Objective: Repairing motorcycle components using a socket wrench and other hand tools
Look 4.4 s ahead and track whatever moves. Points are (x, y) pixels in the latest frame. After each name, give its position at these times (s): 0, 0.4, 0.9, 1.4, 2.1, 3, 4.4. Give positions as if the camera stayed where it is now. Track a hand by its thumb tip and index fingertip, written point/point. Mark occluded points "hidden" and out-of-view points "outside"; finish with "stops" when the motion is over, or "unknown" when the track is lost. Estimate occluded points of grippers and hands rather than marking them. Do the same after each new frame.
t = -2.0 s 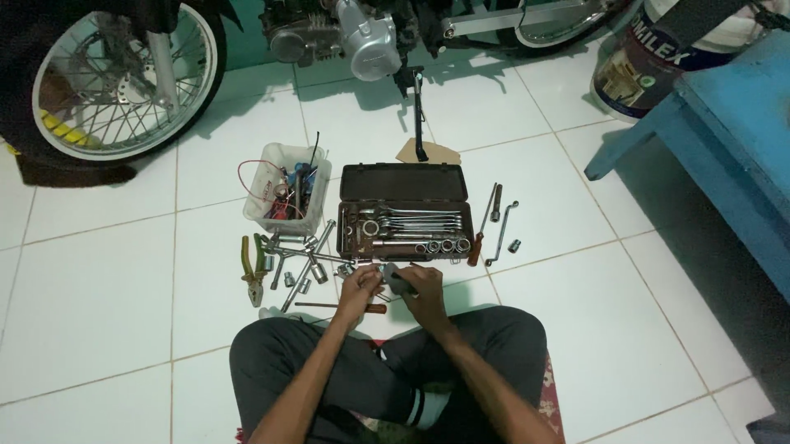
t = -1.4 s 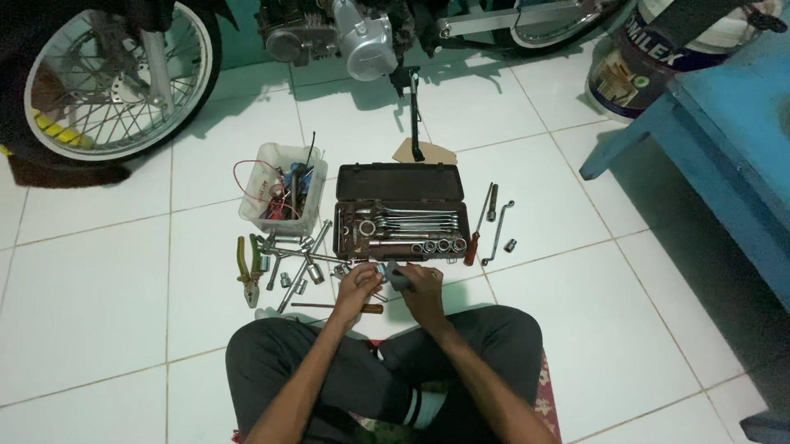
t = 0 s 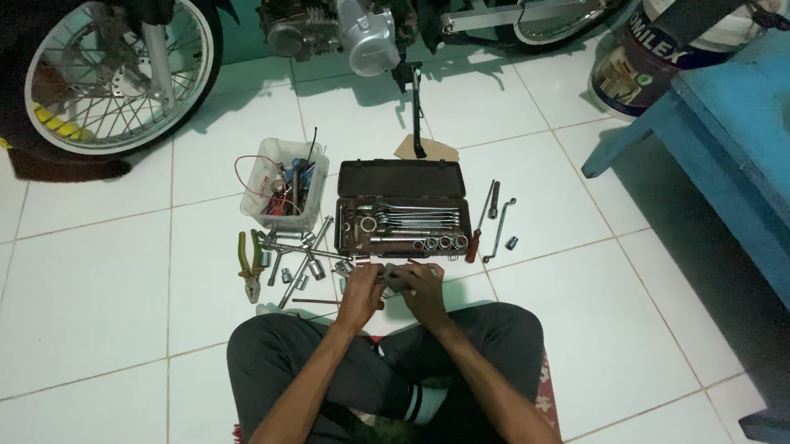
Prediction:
left hand: (381, 285)/(384, 273) (383, 276)/(380, 259) (380, 272)/(377, 257) (379, 270)/(374, 262) (388, 277)/(386, 266) (382, 274)/(379, 262) (379, 272)/(376, 261)

